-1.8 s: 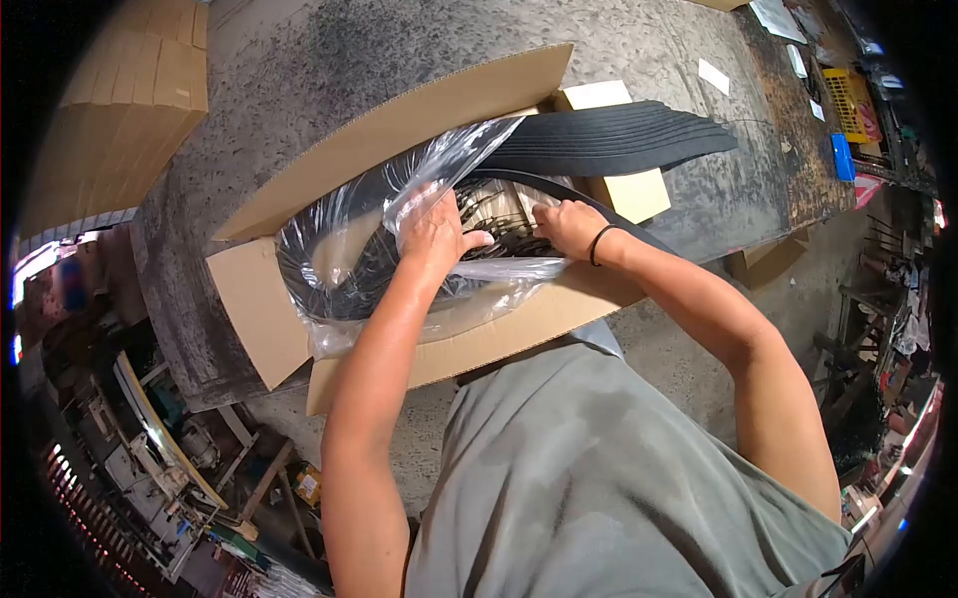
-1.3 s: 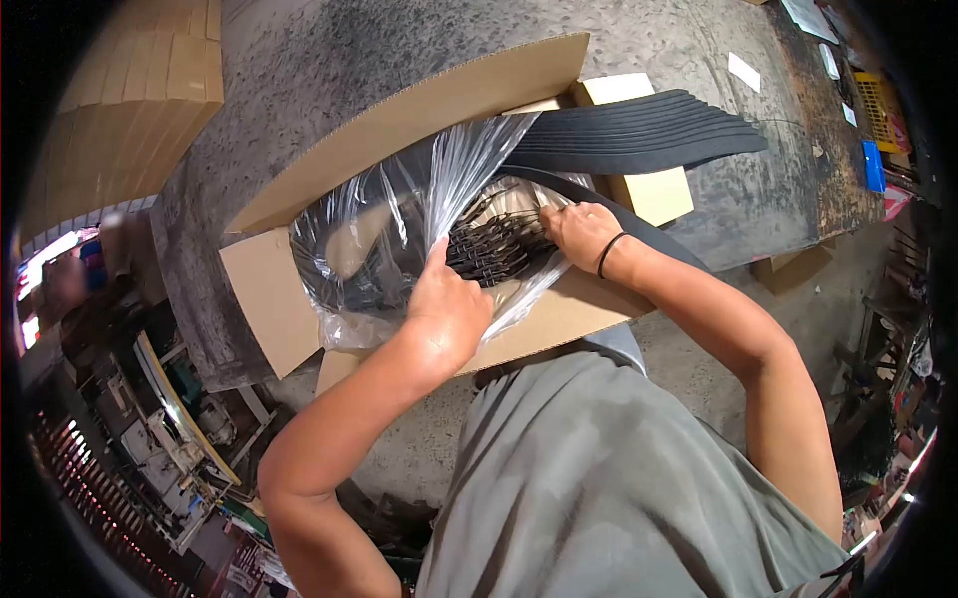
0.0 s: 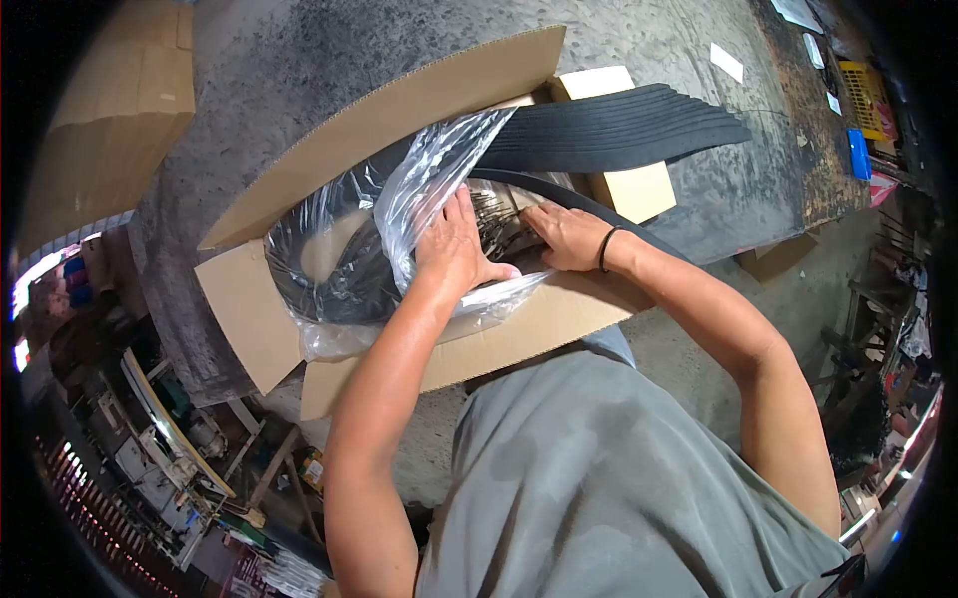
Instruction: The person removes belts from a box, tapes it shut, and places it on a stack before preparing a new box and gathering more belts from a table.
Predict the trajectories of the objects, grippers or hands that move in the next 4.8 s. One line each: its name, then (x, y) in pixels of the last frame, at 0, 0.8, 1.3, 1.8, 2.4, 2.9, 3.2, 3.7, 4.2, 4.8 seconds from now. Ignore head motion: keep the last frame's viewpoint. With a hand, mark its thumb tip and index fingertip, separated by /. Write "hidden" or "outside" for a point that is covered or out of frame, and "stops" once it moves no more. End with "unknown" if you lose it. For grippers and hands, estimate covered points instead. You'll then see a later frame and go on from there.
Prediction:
bundle of black belts: (446, 217) (457, 208) (456, 201) (450, 210) (451, 205) (438, 204) (429, 207) (444, 210) (447, 206) (453, 197)
clear plastic bag: (397, 242) (405, 243) (398, 238) (399, 243) (402, 237) (393, 230) (398, 227) (410, 229) (405, 226) (406, 215)
left hand: (513, 271)/(457, 182) (508, 243)/(456, 182) (511, 248)/(459, 177) (501, 195)/(464, 157) (500, 182)/(464, 151) (523, 245)/(472, 181) (511, 257)/(470, 188) (501, 250)/(466, 186) (503, 252)/(467, 186) (497, 173)/(459, 163)
right hand: (547, 244)/(532, 219) (608, 225)/(615, 200) (609, 180)/(592, 95) (601, 193)/(594, 139) (658, 236)/(673, 171) (561, 118)/(550, 111) (530, 126)/(528, 121) (560, 108)/(561, 105) (616, 244)/(614, 141) (616, 194)/(618, 138)

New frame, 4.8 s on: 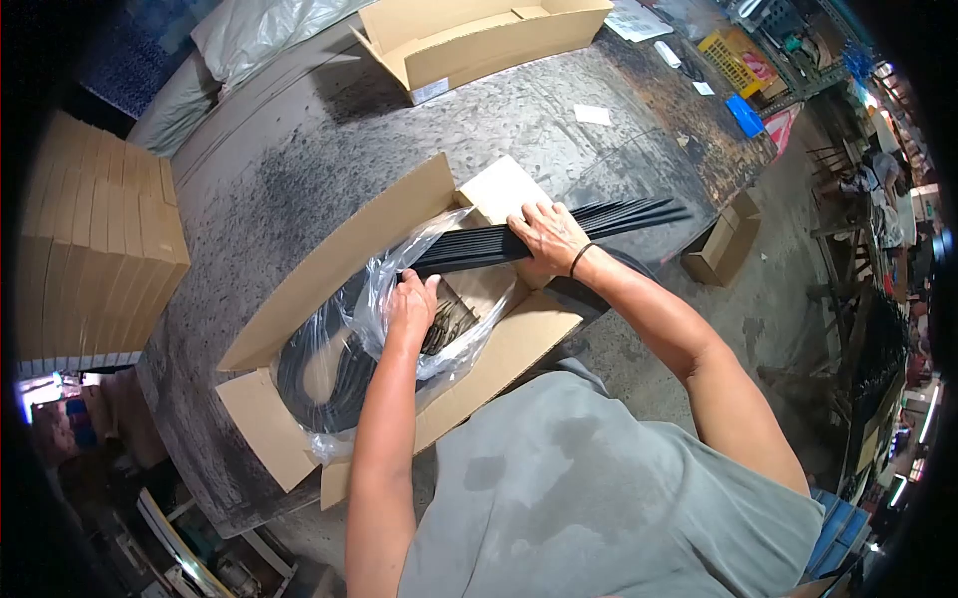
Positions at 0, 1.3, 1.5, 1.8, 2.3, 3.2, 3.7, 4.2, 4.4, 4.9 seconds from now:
bundle of black belts: (407, 302) (378, 339) (378, 339) (390, 333) (393, 329) (388, 343) (386, 335) (394, 338) (396, 338) (384, 334)
clear plastic bag: (377, 326) (374, 337) (370, 335) (367, 327) (375, 330) (394, 360) (405, 332) (384, 341) (388, 338) (379, 336)
left hand: (435, 277)/(408, 278) (429, 267)/(411, 273) (428, 271)/(411, 270) (430, 272)/(411, 282) (408, 294)/(398, 271) (327, 350)/(339, 349) (427, 284)/(427, 297) (399, 360)/(372, 322) (433, 371)/(404, 317) (428, 337)/(391, 303)
right hand: (524, 259)/(509, 217) (437, 386)/(433, 325) (477, 374)/(433, 347) (477, 367)/(434, 354) (473, 326)/(423, 304) (447, 333)/(417, 304) (472, 351)/(444, 340) (479, 347)/(436, 364) (483, 348)/(436, 366) (475, 348)/(439, 346)

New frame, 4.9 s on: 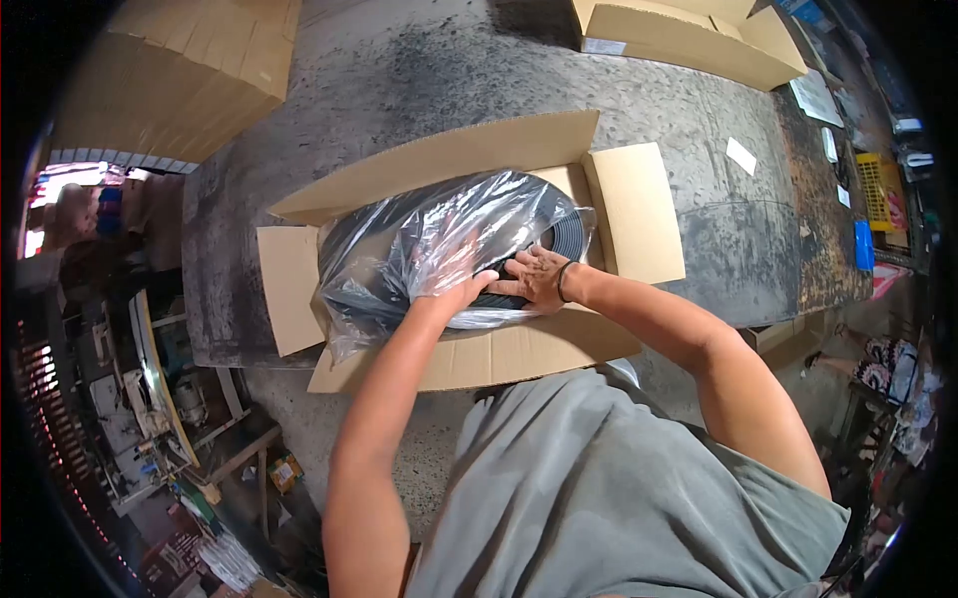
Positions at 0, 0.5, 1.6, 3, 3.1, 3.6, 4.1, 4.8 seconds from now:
bundle of black belts: (452, 251) (450, 253) (444, 256) (441, 255) (441, 255) (449, 256) (455, 248) (486, 243)
clear plastic bag: (446, 251) (447, 257) (441, 261) (440, 261) (441, 260) (445, 260) (449, 253) (477, 240)
left hand: (492, 276)/(474, 226) (412, 331)/(401, 322) (460, 336)/(441, 313) (389, 339)/(385, 318) (386, 337)/(380, 318) (471, 313)/(454, 254) (552, 281)/(552, 259) (559, 283)/(574, 234)
right hand: (530, 309)/(497, 289) (516, 315)/(496, 287) (510, 312)/(500, 282) (512, 310)/(499, 280) (513, 309)/(500, 279) (518, 312)/(505, 279) (593, 206)/(585, 178) (564, 272)/(577, 272)

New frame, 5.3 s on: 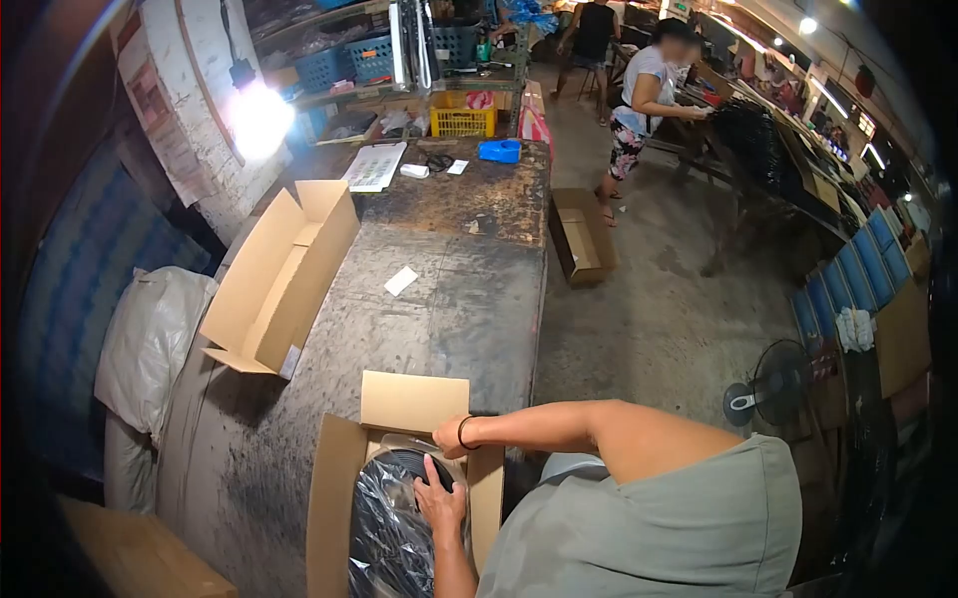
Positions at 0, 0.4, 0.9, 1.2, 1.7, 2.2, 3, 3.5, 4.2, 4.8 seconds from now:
bundle of black belts: (398, 526) (395, 544) (391, 545) (391, 539) (394, 527) (393, 531) (400, 545) (383, 550) (396, 533) (398, 538)
left hand: (454, 486)/(423, 458) (455, 489)/(440, 461) (452, 477)/(437, 459) (457, 476)/(418, 452) (440, 449)/(401, 439) (409, 502)/(375, 506) (438, 536)/(428, 536) (446, 514)/(442, 514) outside (403, 588)/(361, 576)
right hand: (450, 452)/(450, 443) (401, 449)/(383, 440) (401, 453)/(406, 442) (397, 424)/(401, 420) (401, 425)/(399, 424) (424, 452)/(427, 446) (422, 476)/(420, 473) (399, 472)/(422, 509) (458, 463)/(426, 468) (441, 481)/(427, 481)

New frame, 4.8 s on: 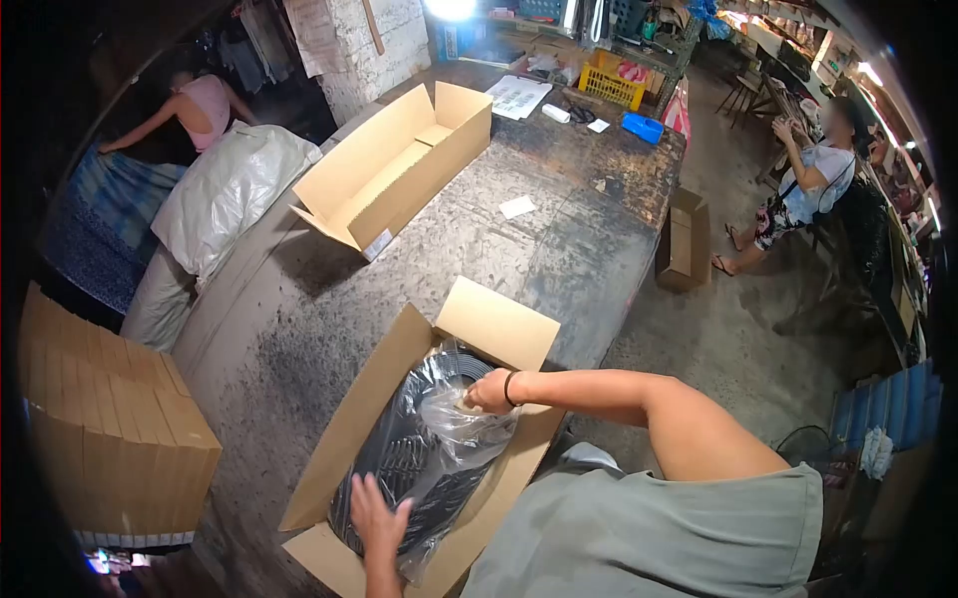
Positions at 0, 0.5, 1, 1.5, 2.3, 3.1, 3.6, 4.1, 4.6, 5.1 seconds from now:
clear plastic bag: (424, 451) (431, 443) (418, 449) (422, 447) (421, 453) (418, 464) (417, 471) stops
left hand: (404, 504)/(368, 477) (445, 405)/(418, 376) (405, 413)/(385, 401) (493, 420)/(468, 423) (466, 484)/(409, 452) (481, 449)/(475, 439) (460, 450)/(436, 444) (475, 460)/(470, 459) (406, 545)/(385, 530) (354, 534)/(334, 520)
right hand: (489, 410)/(474, 406) (503, 399)/(500, 395) (467, 393)/(452, 389) (497, 407)/(501, 406) (528, 387)/(528, 386) (491, 416)/(475, 418) (492, 416)/(482, 411) (495, 414)/(490, 408) (477, 396)/(476, 387) (448, 353)/(443, 370)

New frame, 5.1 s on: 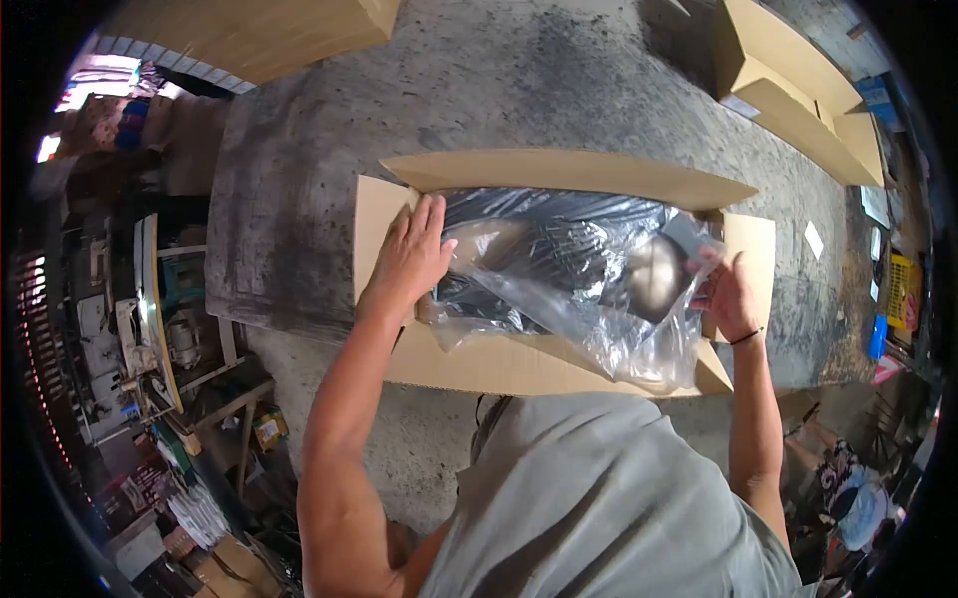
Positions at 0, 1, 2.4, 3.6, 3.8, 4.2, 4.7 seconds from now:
clear plastic bag: (572, 277) (590, 271) (581, 263) (573, 257) (590, 259) (629, 266) (698, 291)
left hand: (443, 242)/(442, 208) (615, 394)/(616, 347) (585, 352)/(596, 331) (585, 352)/(599, 329) (588, 323)/(605, 275) (671, 337)/(673, 269) (700, 252)/(692, 230)
right hand: (730, 256)/(699, 249) (672, 340)/(676, 294) (622, 325)/(613, 299) (597, 281)/(590, 249) (674, 281)/(693, 244) (682, 294)/(690, 289) (826, 267)/(825, 262)

